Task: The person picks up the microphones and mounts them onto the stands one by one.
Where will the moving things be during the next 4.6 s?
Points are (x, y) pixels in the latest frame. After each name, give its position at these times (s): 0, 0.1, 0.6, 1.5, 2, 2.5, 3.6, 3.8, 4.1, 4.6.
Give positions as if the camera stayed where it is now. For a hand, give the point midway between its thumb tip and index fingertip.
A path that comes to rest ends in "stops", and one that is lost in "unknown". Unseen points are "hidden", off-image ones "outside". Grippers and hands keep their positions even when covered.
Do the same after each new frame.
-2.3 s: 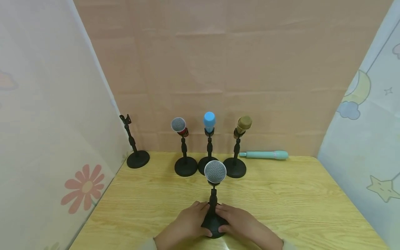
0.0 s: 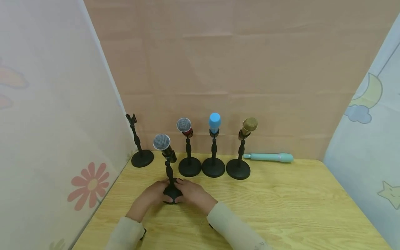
black stand with silver-headed black microphone: (169, 169) (169, 167) (164, 158) (162, 151) stops
left hand: (174, 192) (173, 190) (167, 181) (165, 173) (161, 167) (143, 163) (140, 160) (141, 160) (141, 161) (140, 166)
right hand: (176, 194) (175, 192) (171, 182) (170, 175) (172, 174) (188, 182) (276, 167) (277, 165) (279, 159) (280, 158)

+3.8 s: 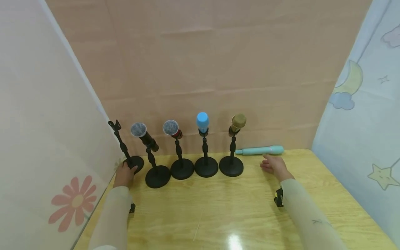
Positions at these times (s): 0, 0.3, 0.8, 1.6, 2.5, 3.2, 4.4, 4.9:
black microphone stand with clip: (124, 148) (124, 149) (122, 154) (120, 161) (122, 169) (125, 176) (139, 185) (144, 187)
mint green microphone: (261, 151) (261, 151) (261, 151) (262, 152) (271, 148) (281, 152) (275, 156) (274, 157)
left hand: (130, 167) (130, 168) (129, 173) (129, 181) (132, 188) (134, 196) (147, 206) (152, 210)
right hand: (270, 158) (271, 153) (273, 152) (273, 153) (280, 147) (283, 144) (273, 150) (271, 153)

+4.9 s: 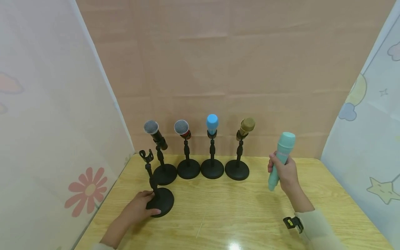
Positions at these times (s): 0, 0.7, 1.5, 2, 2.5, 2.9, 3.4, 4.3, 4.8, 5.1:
black microphone stand with clip: (153, 183) (177, 191) (191, 192) (202, 193) (211, 195) (216, 195) (220, 198) (228, 200) stops
mint green microphone: (281, 160) (273, 160) (263, 161) (256, 160) (248, 157) (242, 153) (241, 150) (235, 150) (234, 153) (233, 155)
left hand: (158, 206) (180, 214) (195, 216) (205, 217) (213, 218) (218, 220) (221, 222) (229, 225) stops
right hand: (277, 157) (267, 160) (256, 162) (249, 162) (240, 159) (234, 156) (234, 154) (229, 154) (227, 154) (225, 159)

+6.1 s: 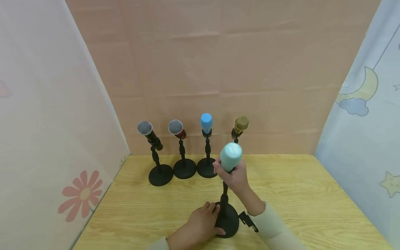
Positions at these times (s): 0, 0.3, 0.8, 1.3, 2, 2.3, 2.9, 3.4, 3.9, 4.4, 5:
mint green microphone: (230, 159) (230, 166) (232, 166) (233, 165) (233, 164) (233, 164) (233, 165) (233, 165) (232, 165) (230, 172) (229, 175)
left hand: (226, 223) (226, 223) (226, 223) (225, 222) (223, 214) (223, 204) (232, 203) stops
right hand: (218, 165) (219, 167) (218, 168) (232, 171) (233, 197) (229, 209) (228, 220) (229, 225) stops

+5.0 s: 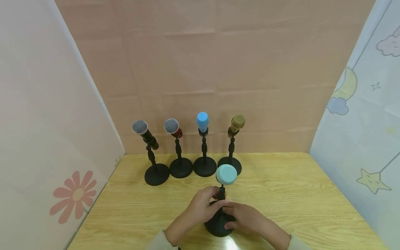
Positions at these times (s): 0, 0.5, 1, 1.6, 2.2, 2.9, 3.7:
black microphone stand with clip: (222, 199) (222, 199) (222, 199) (222, 199) (237, 188) (248, 180) hidden
mint green microphone: (226, 174) (227, 174) (227, 174) (227, 174) (245, 163) (259, 153) hidden
left hand: (230, 202) (228, 201) (225, 210) (220, 220) (234, 210) (245, 201) unknown
right hand: (226, 225) (226, 224) (225, 223) (227, 223) (241, 211) (251, 202) unknown

